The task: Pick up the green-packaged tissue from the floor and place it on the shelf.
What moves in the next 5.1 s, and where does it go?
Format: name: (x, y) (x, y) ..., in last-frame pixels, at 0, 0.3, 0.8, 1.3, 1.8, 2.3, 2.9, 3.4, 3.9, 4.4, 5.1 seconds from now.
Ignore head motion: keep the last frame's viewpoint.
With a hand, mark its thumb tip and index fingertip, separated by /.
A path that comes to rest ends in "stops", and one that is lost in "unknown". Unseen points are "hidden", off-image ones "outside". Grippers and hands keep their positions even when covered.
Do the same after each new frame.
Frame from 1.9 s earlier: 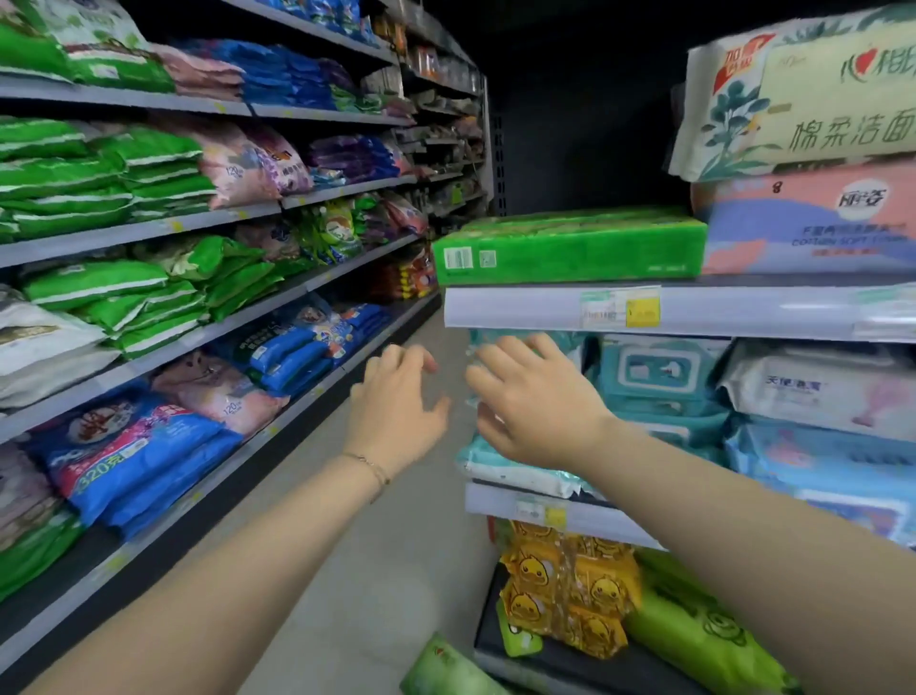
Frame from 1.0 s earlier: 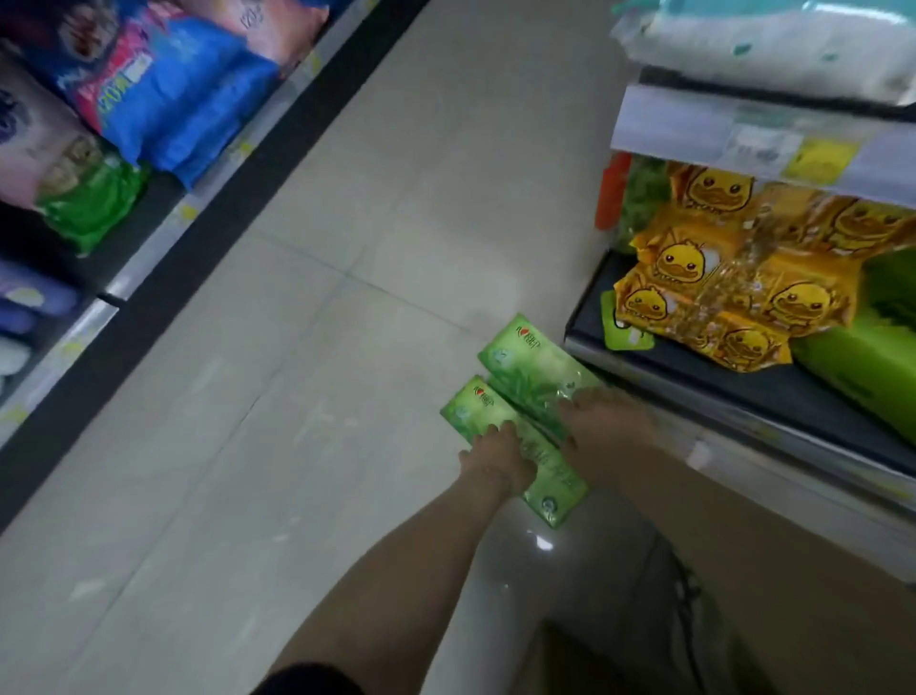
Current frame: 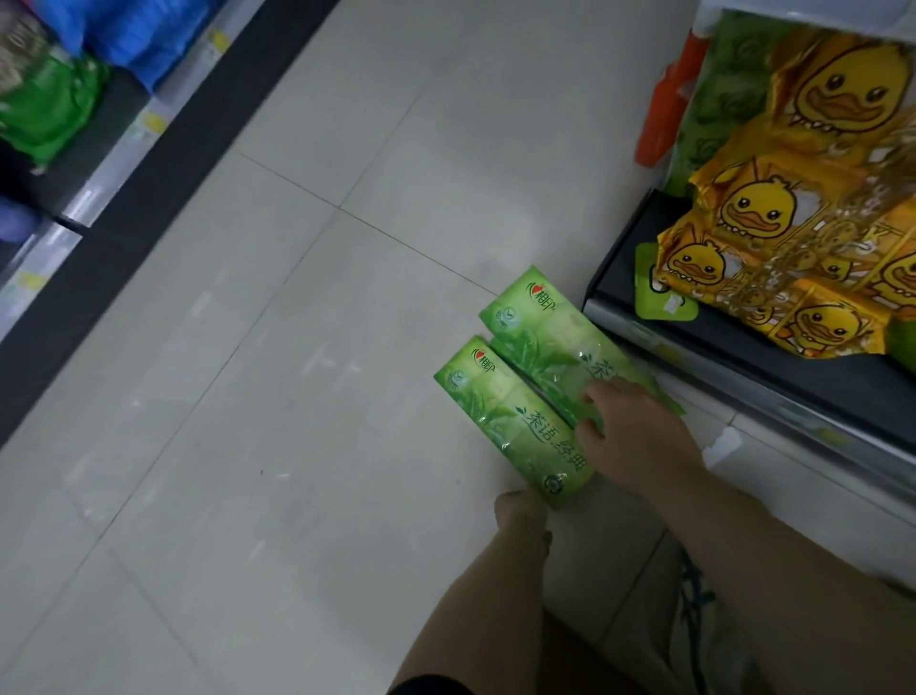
green tissue pack: (514, 420) (517, 416) (497, 421) (427, 401) (499, 6) hidden hidden hidden hidden hidden hidden
left hand: (540, 480)/(541, 502) (560, 463)/(551, 489) (526, 463)/(528, 471) (483, 411)/(502, 425) (592, 129)/(692, 139) unknown
right hand: (583, 412)/(583, 397) (591, 404)/(594, 394) (547, 395)/(549, 384) (502, 433)/(503, 350) (511, 359)/outside unknown

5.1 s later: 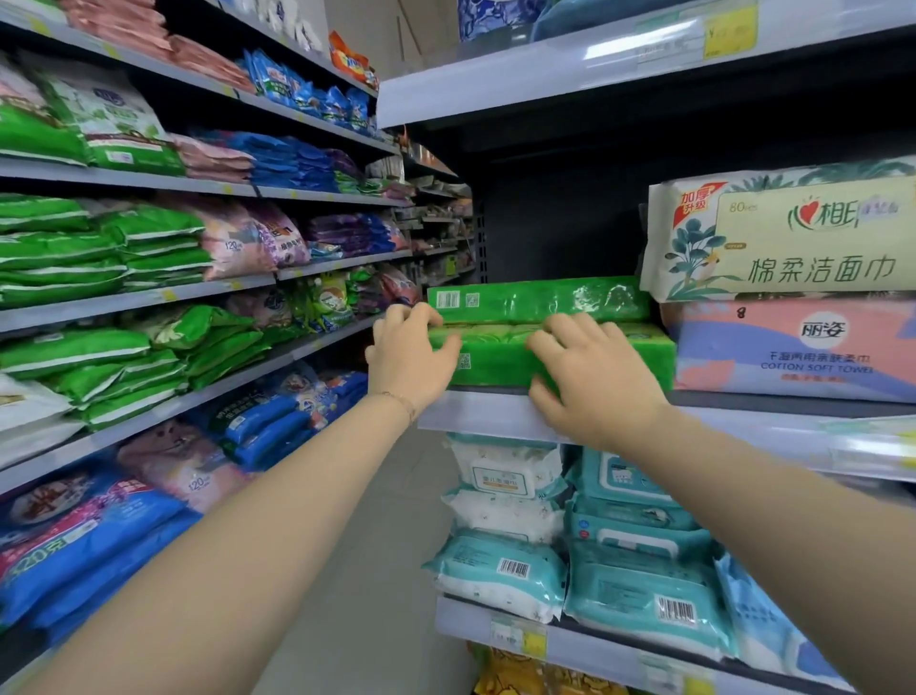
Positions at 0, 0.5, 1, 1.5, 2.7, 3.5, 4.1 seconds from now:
crumpled green tissue pack: outside outside outside outside outside (385, 579) (497, 291)
left hand: (457, 330)/(443, 327) (420, 545)/(411, 507) outside outside outside (312, 470)/(321, 467) (395, 282)/(386, 296)
right hand: (539, 378)/(546, 360) (456, 588)/(463, 566) outside outside outside (527, 534)/(468, 474) (574, 340)/(550, 254)

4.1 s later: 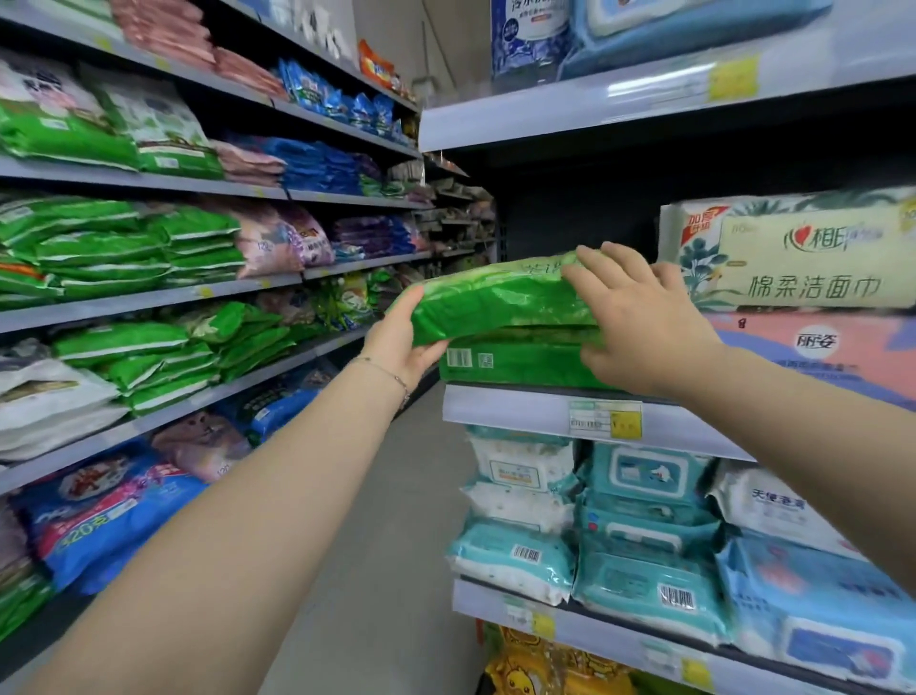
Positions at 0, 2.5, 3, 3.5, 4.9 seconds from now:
crumpled green tissue pack: (522, 298) (541, 307) stops
green tissue pack: (544, 363) (544, 363) (544, 363) (544, 363) (540, 343)
right hand: (589, 342)/(569, 265) (537, 357)/(531, 298) (538, 368)/(546, 313) (531, 353)/(534, 294) (581, 336)/(574, 297)

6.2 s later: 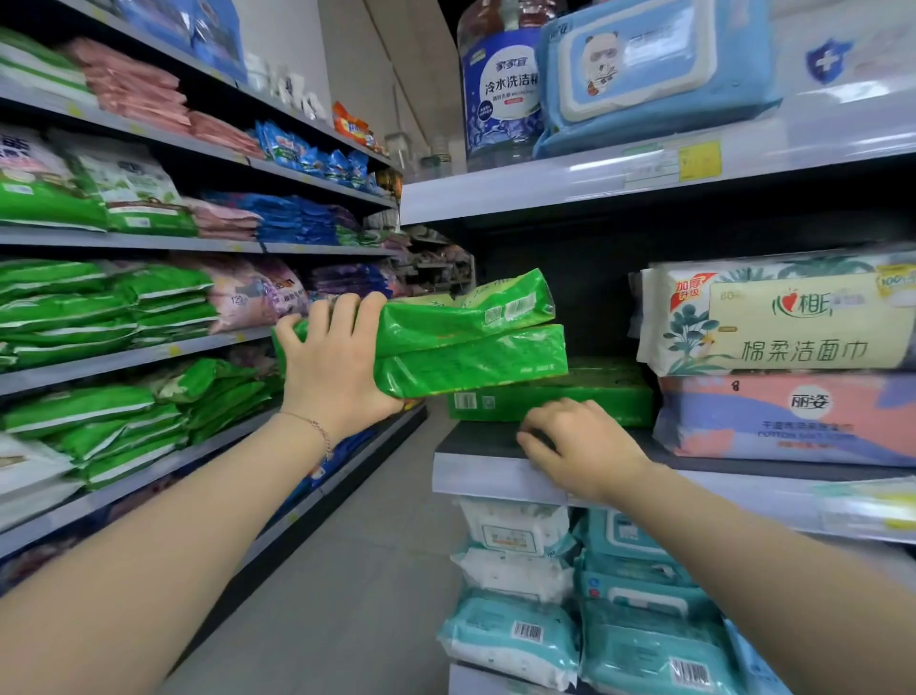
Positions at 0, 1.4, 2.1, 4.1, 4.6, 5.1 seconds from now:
crumpled green tissue pack: (422, 318) (547, 383) (535, 388) stops
green tissue pack: hidden hidden outside outside outside (496, 542)
green tissue pack: (437, 363) (547, 432) stops
left hand: (408, 388)/(371, 306) (485, 426)/(481, 347) outside/(453, 657) outside outside (411, 610)/(418, 504)
right hand: (518, 432)/(531, 437) (603, 446)/(613, 406) outside/(492, 679) outside outside (573, 586)/(568, 491)

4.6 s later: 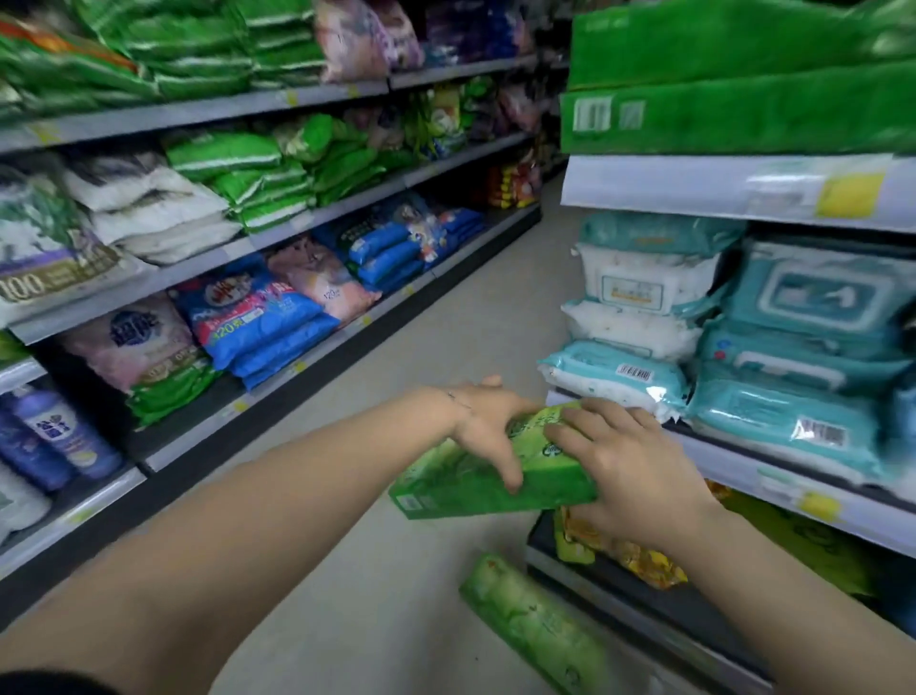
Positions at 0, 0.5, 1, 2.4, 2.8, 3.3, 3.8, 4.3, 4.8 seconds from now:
green tissue pack: (501, 470) (644, 211) (741, 43) (759, 29) stops
green tissue pack: (535, 626) (535, 626) (535, 626) (535, 626) (535, 626) (535, 626) (535, 626) (533, 608) (529, 629)
left hand: (523, 489)/(550, 420) (527, 297)/(550, 181) (547, 119)/(601, 15) (719, 55)/(702, 33) (622, 287)/(610, 248) (525, 514)/(529, 467) (518, 616)/(524, 576) (545, 664)/(560, 606) (562, 686)/(572, 646)
right hand: (577, 522)/(562, 453) (741, 277)/(777, 155) (900, 104)/outside (773, 92)/(814, 92) (647, 279)/(661, 258) (559, 551)/(565, 517) (562, 617)/(557, 584) (600, 653)/(598, 630) (592, 632)/(590, 612)

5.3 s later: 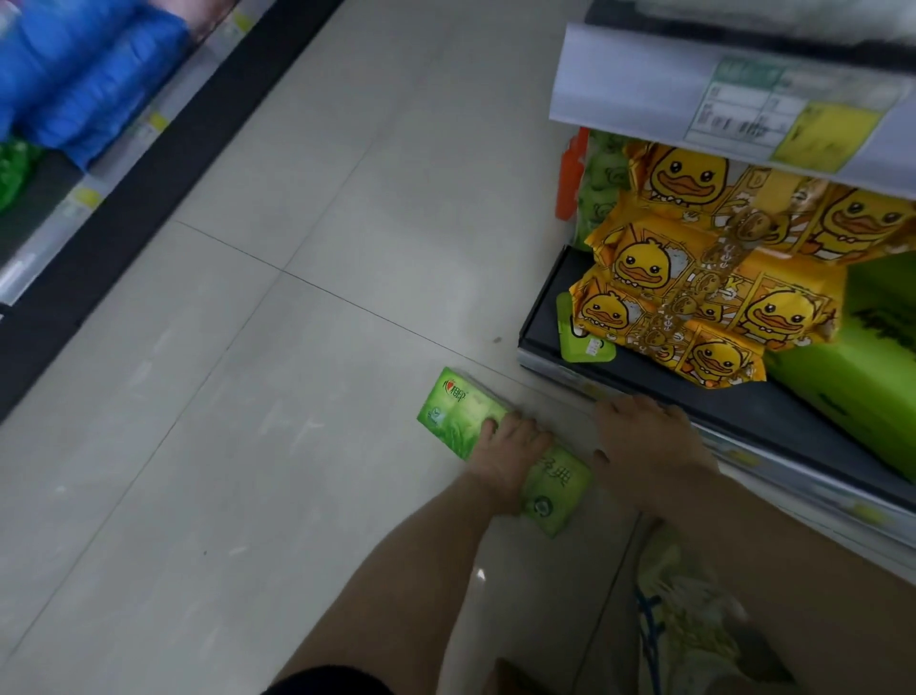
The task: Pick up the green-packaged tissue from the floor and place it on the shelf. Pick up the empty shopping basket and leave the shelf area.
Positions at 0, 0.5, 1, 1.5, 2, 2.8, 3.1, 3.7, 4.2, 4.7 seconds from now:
green tissue pack: (504, 450) (483, 449) (489, 318) hidden hidden hidden hidden hidden hidden hidden
left hand: (517, 505)/(548, 425) (525, 457)/(510, 388) (544, 330)/(582, 145) unknown
right hand: (588, 440)/(591, 411) (564, 461)/(504, 366) (731, 317)/(669, 242) unknown

